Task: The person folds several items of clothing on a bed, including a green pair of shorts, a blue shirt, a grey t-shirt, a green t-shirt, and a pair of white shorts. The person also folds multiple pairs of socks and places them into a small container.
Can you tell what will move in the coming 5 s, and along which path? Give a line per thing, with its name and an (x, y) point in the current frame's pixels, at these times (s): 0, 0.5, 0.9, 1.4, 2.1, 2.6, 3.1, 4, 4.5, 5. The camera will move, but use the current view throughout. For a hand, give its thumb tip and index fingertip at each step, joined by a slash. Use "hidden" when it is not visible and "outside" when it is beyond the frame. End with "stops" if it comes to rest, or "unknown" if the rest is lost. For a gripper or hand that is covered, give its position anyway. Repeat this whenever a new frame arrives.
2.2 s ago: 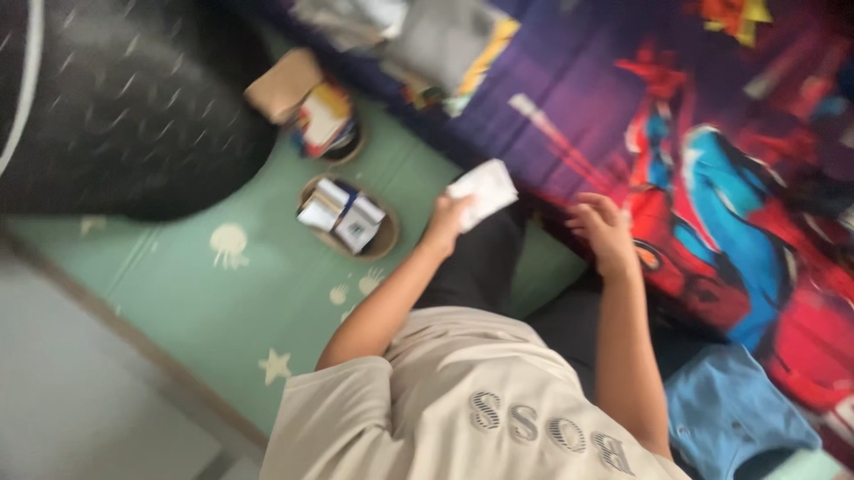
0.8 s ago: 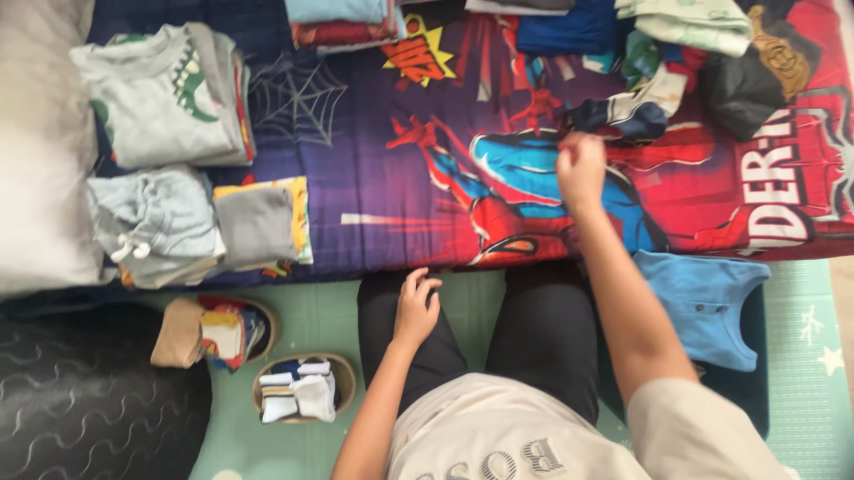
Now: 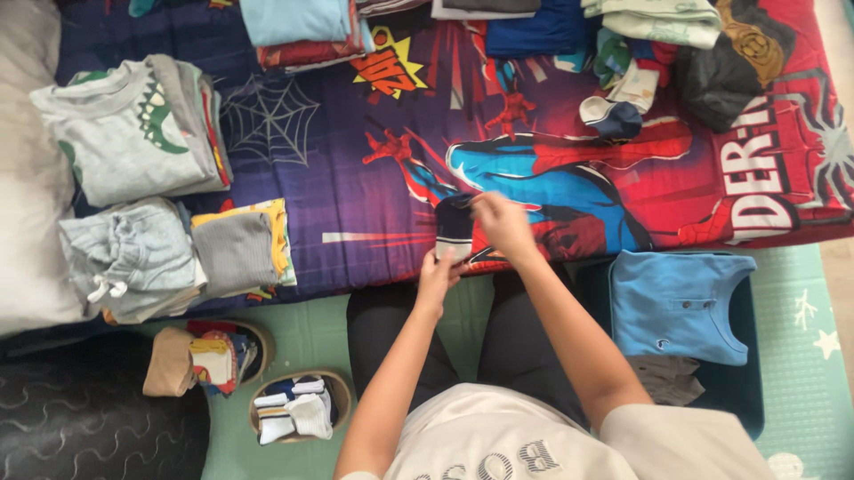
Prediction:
navy Batman sock: (454, 227) (455, 216) (461, 214) (455, 214) (441, 213) hidden hidden hidden hidden hidden
navy Batman sock: (611, 117) (611, 117) (611, 117) (526, 200) (471, 225) (453, 208) (464, 210) (459, 229) (400, 292) (311, 421)
left hand: (449, 250)/(448, 247) (432, 244)/(431, 233) (416, 235)/(406, 231) (450, 237)/(444, 222) (439, 234)/(436, 236) (425, 222)/(414, 219) (432, 240)/(424, 245) (446, 237)/(428, 219) (400, 285)/(398, 282) (317, 418)/(309, 420)
right hand: (474, 207)/(476, 199) (477, 196)/(483, 185) (578, 144)/(624, 132) (542, 196)/(539, 179) (493, 207)/(500, 200) (467, 192)/(482, 183) (438, 256)/(433, 237) (461, 221)/(470, 212) (410, 276)/(409, 269) (420, 277)/(418, 275)

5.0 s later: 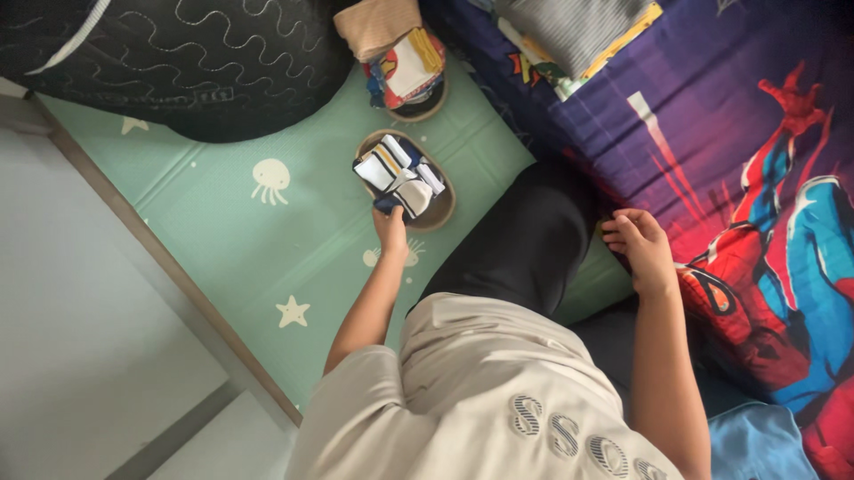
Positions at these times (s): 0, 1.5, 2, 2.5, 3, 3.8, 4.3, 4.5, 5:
white patterned cloth: outside outside outside (674, 251) (658, 243) (655, 237) (612, 197) (628, 147) (651, 147)
red Superman sock: hidden hidden hidden (735, 267) (735, 267) (735, 267) (735, 267) (733, 269) (756, 266)
left hand: (401, 202)/(389, 196) (679, 271)/(719, 245) (682, 278)/(726, 247) (678, 237)/(678, 241) (636, 235)/(643, 238) (651, 254)/(656, 254) (619, 184)/(628, 176) (613, 141)/(608, 116) (662, 229)/(666, 246)
right hand: (622, 218)/(617, 214) (772, 282)/(763, 280) outside (677, 274)/(678, 271) (665, 250)/(680, 254) (684, 255)/(671, 243) (713, 254)/(742, 253) (747, 271)/(774, 293) (721, 273)/(738, 270)

